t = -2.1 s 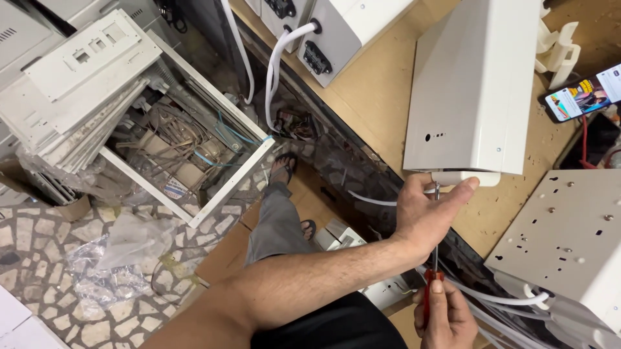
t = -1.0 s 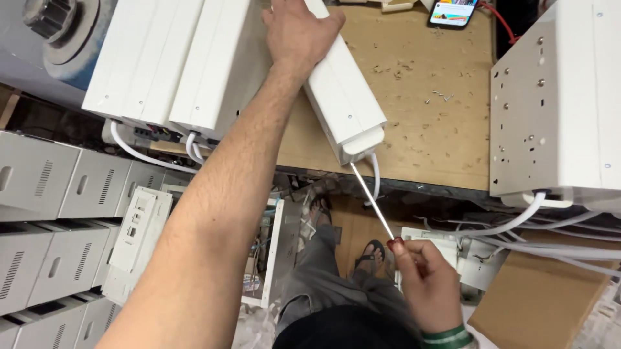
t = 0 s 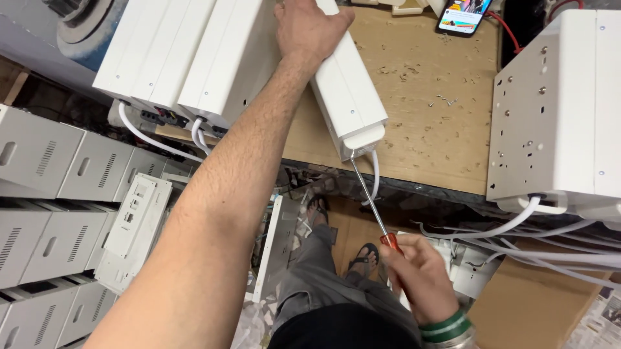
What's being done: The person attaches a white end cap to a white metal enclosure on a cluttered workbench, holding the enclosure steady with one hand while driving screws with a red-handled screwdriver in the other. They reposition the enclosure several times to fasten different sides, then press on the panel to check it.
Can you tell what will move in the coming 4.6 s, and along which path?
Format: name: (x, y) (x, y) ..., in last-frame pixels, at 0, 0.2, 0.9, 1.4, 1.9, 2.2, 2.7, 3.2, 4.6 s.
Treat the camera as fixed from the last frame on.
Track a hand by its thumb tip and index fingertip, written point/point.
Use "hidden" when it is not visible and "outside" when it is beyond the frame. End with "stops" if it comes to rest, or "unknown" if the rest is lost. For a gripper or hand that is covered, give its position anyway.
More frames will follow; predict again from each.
red-handled screwdriver: (386, 235) (383, 236) (386, 231) (382, 234) (375, 237) (373, 237) (377, 236) (380, 232) (379, 231)
left hand: (347, 15)/outside (346, 17)/outside (348, 17)/outside (349, 21)/outside (348, 21)/outside (344, 19)/outside (343, 16)/outside (343, 13)/(307, 2) (339, 14)/outside
right hand: (396, 248)/(387, 255) (394, 244)/(395, 245) (389, 247)/(384, 244) (394, 242)/(388, 243) (388, 242)/(368, 250) (383, 245)/(376, 242) (386, 243)/(378, 238) (392, 237)/(375, 246) (382, 243)/(378, 241)

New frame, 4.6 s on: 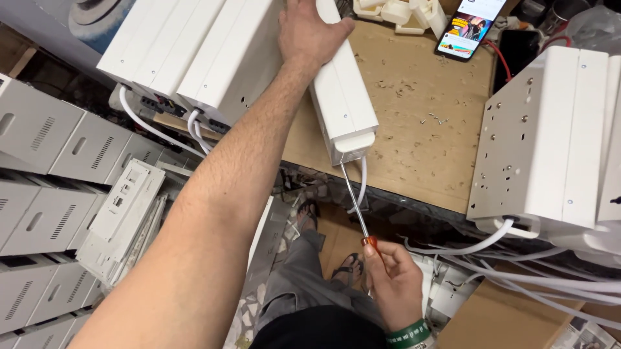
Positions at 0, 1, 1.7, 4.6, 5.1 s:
red-handled screwdriver: (367, 237) (399, 237) (405, 223) (371, 213) (379, 216)
left hand: (348, 24)/outside (346, 25)/outside (350, 24)/outside (318, 39)/(301, 41) unknown
right hand: (368, 249)/(365, 246) (406, 258)/(404, 254) (407, 240)/(414, 235) (375, 229)/(378, 223) (382, 230)/(386, 224)

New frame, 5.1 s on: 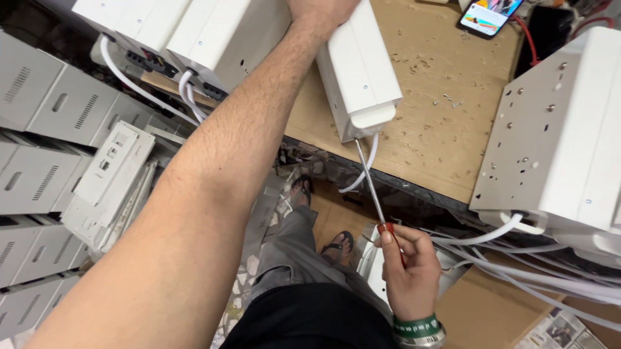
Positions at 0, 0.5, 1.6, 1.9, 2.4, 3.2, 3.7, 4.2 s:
red-handled screwdriver: (383, 221) (391, 216) (381, 233) (383, 233) (382, 235) (389, 231) stops
right hand: (386, 237)/(390, 229) (398, 231)/(397, 224) (395, 242)/(386, 243) (394, 243)/(386, 242) (397, 238)/(383, 246) (396, 239)/(388, 245) (398, 240)/(391, 243) (396, 243)/(391, 239)

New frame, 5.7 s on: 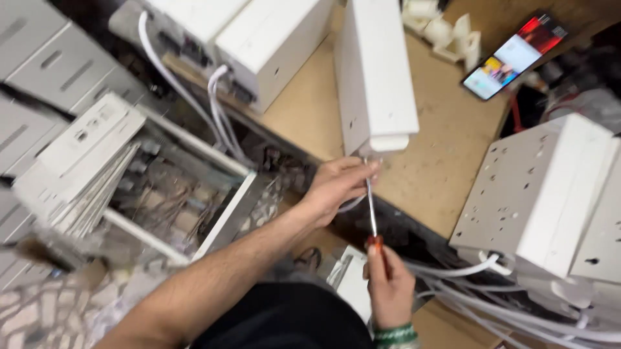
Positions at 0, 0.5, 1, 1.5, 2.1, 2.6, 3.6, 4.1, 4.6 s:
white metal enclosure with end cap: (375, 68) (368, 62) (364, 56) (362, 61) (358, 57) (358, 57) (367, 61) stops
red-handled screwdriver: (375, 236) (380, 232) (384, 221) (379, 225) (369, 216) (374, 218) stops
left hand: (370, 163)/(373, 168) (378, 140)/(374, 151) (376, 134)/(370, 144) (370, 133)/(365, 142) (368, 131)/(363, 141) (365, 129)/(362, 139) (372, 126)/(365, 137) stops
right hand: (373, 247)/(363, 244) (378, 244)/(380, 238) (376, 241)/(373, 237) (382, 234)/(375, 230) (367, 232)/(381, 224) (374, 233)/(385, 224) (373, 234)/(382, 223) (383, 231)/(387, 222) (386, 229)/(378, 224)

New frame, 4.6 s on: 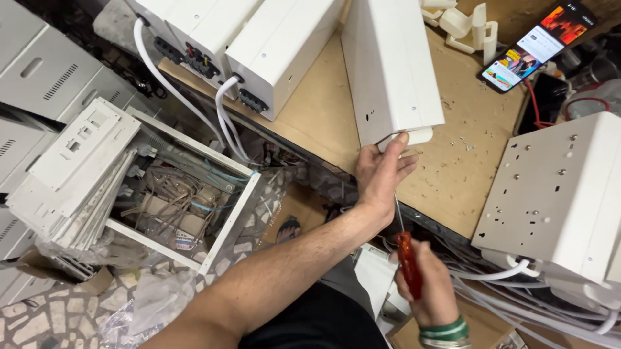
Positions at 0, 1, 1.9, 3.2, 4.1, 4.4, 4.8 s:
red-handled screwdriver: (403, 231) (408, 227) (419, 253) (462, 122) (461, 132) (456, 132) (467, 188)
left hand: (402, 139)/(390, 146) (403, 138)/(388, 141) (396, 175)/(403, 171) (313, 179)/(322, 185) (362, 208)/(366, 209) (353, 204)/(357, 206) (386, 203)/(391, 205)
right hand: (416, 244)/(405, 236) (414, 242)/(402, 235) (425, 268)/(416, 269) (463, 141)/(473, 138) (456, 148)/(465, 146) (455, 153)/(463, 153) (438, 206)/(442, 205)

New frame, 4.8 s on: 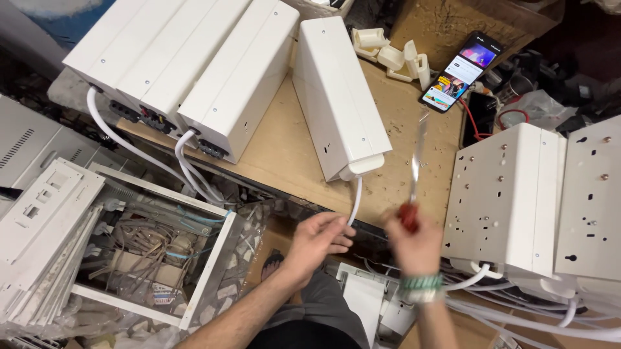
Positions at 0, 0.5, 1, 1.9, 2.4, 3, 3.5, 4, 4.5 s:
white metal enclosure with end cap: (338, 98) (338, 98) (338, 98) (338, 98) (338, 98) (335, 93) (335, 93) (335, 92) (331, 84)
red-handled screwdriver: (412, 194) (373, 229) (358, 242) (356, 291) (368, 288) (378, 262) (380, 254) (377, 248) (386, 239)
left hand: (341, 221)/(348, 220) (356, 244)/(361, 245) (344, 250)/(348, 250) (317, 212)/(324, 205) (336, 210)/(339, 200) (347, 170)/(351, 172) (348, 164)/(353, 170) (349, 164)/(351, 170) (347, 161)/(341, 168)
right hand: (390, 215)/(394, 213) (363, 253)/(375, 247) (350, 266)/(363, 254) (357, 316)/(363, 300) (368, 308)/(374, 296) (378, 281)/(381, 273) (379, 272)/(382, 263) (377, 266)/(381, 257) (385, 258)/(393, 246)

